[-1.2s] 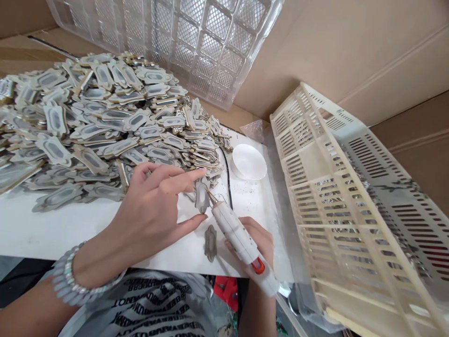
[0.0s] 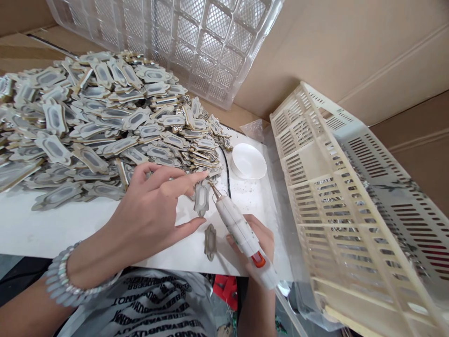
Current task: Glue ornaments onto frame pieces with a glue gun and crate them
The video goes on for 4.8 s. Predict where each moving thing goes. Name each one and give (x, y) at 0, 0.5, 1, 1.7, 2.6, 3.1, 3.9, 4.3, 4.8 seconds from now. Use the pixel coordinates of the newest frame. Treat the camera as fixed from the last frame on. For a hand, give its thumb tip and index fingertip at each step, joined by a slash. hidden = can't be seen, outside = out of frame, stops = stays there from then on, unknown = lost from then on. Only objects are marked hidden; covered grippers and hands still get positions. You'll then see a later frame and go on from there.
white hot glue gun: (243, 235) (236, 243) (233, 242) (235, 239) (255, 225) (264, 221) (239, 239) stops
grey ornate frame piece: (201, 198) (194, 184) (195, 186) (190, 186) (200, 136) stops
grey ornate frame piece: (210, 242) (210, 242) (210, 242) (210, 242) (210, 242) (211, 243) (203, 197) stops
left hand: (200, 205)/(208, 180) (198, 192)/(196, 176) (194, 191)/(177, 206) (194, 193)/(168, 203) (208, 147)/(199, 106) (209, 256)/(216, 229) (203, 203)/(209, 175) (204, 203)/(211, 177) (204, 204)/(208, 179)
right hand: (230, 232)/(230, 241) (221, 240)/(221, 247) (219, 241)/(216, 244) (224, 238)/(222, 246) (240, 222)/(235, 219) (242, 220)/(241, 226) (230, 236)/(227, 246) (226, 235)/(225, 243) (223, 237)/(226, 245)

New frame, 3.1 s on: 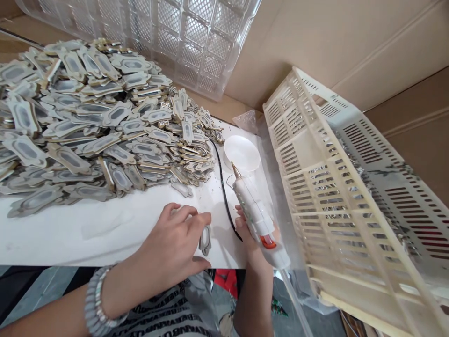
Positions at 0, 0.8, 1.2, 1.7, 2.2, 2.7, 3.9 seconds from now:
white hot glue gun: (257, 213) (232, 234) (232, 232) (232, 232) (233, 230) (227, 235) (224, 235)
grey ornate frame piece: (205, 239) (189, 194) (189, 195) (189, 196) (188, 198) (175, 181) (179, 184)
left hand: (204, 252)/(209, 225) (192, 199)/(194, 170) (192, 200)/(197, 173) (193, 200)/(195, 174) (194, 204)/(196, 180) (186, 191)/(181, 159) (182, 190)/(163, 208)
right hand: (235, 215)/(234, 220) (222, 231)/(220, 242) (219, 231)/(218, 239) (216, 233)/(219, 240) (219, 231)/(221, 239) (217, 235)/(214, 241) (216, 233)/(211, 240)

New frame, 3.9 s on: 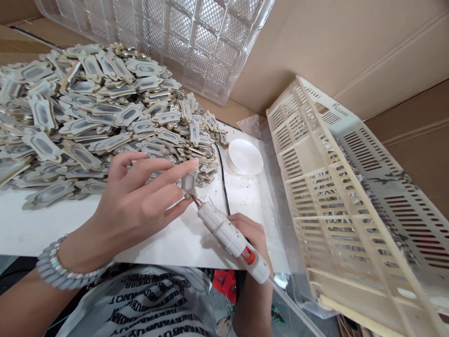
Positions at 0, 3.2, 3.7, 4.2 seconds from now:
white hot glue gun: (227, 235) hidden (272, 222) (273, 225)

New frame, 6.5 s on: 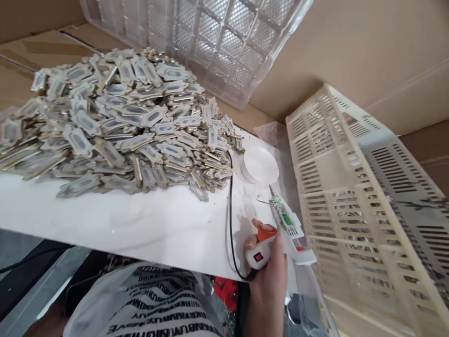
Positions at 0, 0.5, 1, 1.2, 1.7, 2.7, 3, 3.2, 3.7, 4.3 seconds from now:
white hot glue gun: (283, 231) (269, 236) (265, 228) (264, 224) stops
right hand: (277, 230)/(260, 229) (264, 237)/(256, 224) (281, 274)/(267, 250) (263, 287)/(271, 265) (225, 245)/(219, 217) (172, 180)/(157, 173) (172, 176)/(158, 168) (172, 174)/(159, 167) (169, 169)/(159, 164) (170, 218)/(166, 197)

